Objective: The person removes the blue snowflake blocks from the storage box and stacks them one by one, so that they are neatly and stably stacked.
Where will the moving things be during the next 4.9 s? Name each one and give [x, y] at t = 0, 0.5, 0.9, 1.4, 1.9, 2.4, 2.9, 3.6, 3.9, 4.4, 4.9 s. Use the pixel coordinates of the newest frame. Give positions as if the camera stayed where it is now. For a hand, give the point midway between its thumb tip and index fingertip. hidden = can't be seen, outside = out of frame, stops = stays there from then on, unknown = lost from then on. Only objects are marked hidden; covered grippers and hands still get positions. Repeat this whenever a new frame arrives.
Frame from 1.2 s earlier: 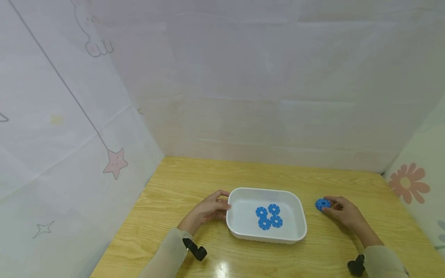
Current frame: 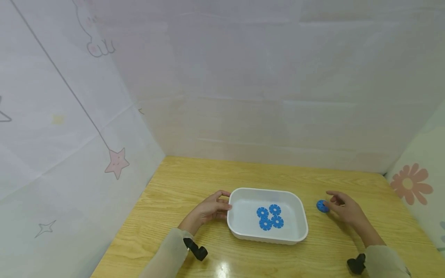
blue snowflake block: [266, 224] [266, 224] [266, 224] [266, 224] [266, 224] [266, 224] [266, 224] [265, 224] [263, 223] [263, 222] [264, 212]
right hand: [319, 197] [301, 191] [286, 194] [270, 201] [261, 208] [259, 220] [258, 225] [258, 225] [256, 223] [256, 223] [258, 214]

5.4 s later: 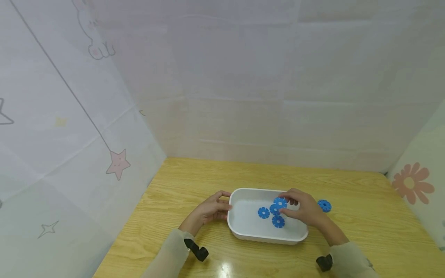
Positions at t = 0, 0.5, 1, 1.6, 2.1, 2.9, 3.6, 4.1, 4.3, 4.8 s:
blue snowflake block: [280, 202] [297, 199] [316, 199] [327, 201] [326, 202] stops
right hand: [273, 204] [291, 201] [311, 200] [321, 201] [321, 203] [319, 205] [319, 205] [320, 203] [320, 199] [304, 191]

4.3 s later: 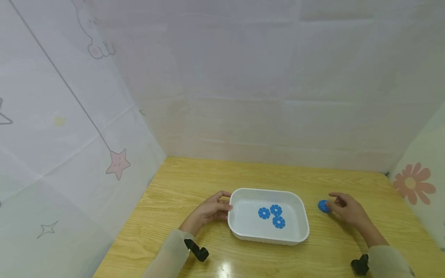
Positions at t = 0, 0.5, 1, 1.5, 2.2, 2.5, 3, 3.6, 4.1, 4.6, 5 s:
right hand: [321, 199] [305, 191] [283, 194] [267, 200] [258, 210] [257, 214] [257, 215] [256, 215] [256, 215] [256, 214] [258, 208]

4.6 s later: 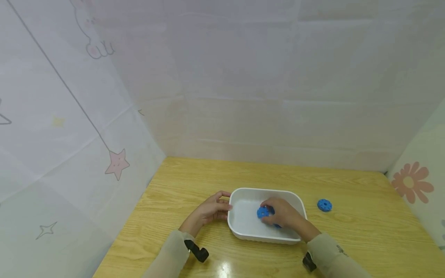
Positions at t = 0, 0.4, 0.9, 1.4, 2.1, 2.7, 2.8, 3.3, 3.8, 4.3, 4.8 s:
blue snowflake block: [263, 212] [265, 206] [279, 200] [299, 198] [319, 198] [325, 200] [325, 200] stops
right hand: [256, 214] [258, 207] [272, 203] [291, 200] [312, 199] [317, 201] [318, 201] stops

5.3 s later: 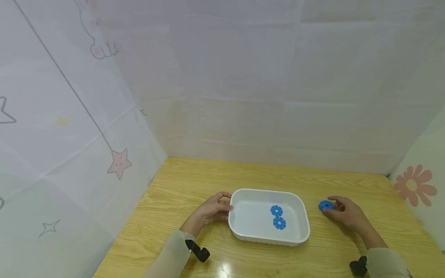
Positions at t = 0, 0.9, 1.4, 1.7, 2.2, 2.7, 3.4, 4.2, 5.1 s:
right hand: [320, 204] [304, 195] [292, 201] [286, 207] [277, 218] [274, 223] [275, 224] [276, 225] [279, 223]

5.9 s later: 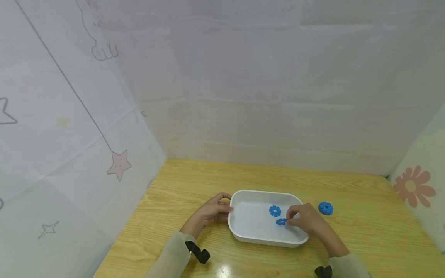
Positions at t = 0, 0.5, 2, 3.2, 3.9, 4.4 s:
blue snowflake block: [282, 222] [289, 211] [305, 204] [320, 206] [335, 208] [333, 206]
right hand: [282, 222] [288, 213] [301, 202] [318, 207] [332, 209] [330, 207]

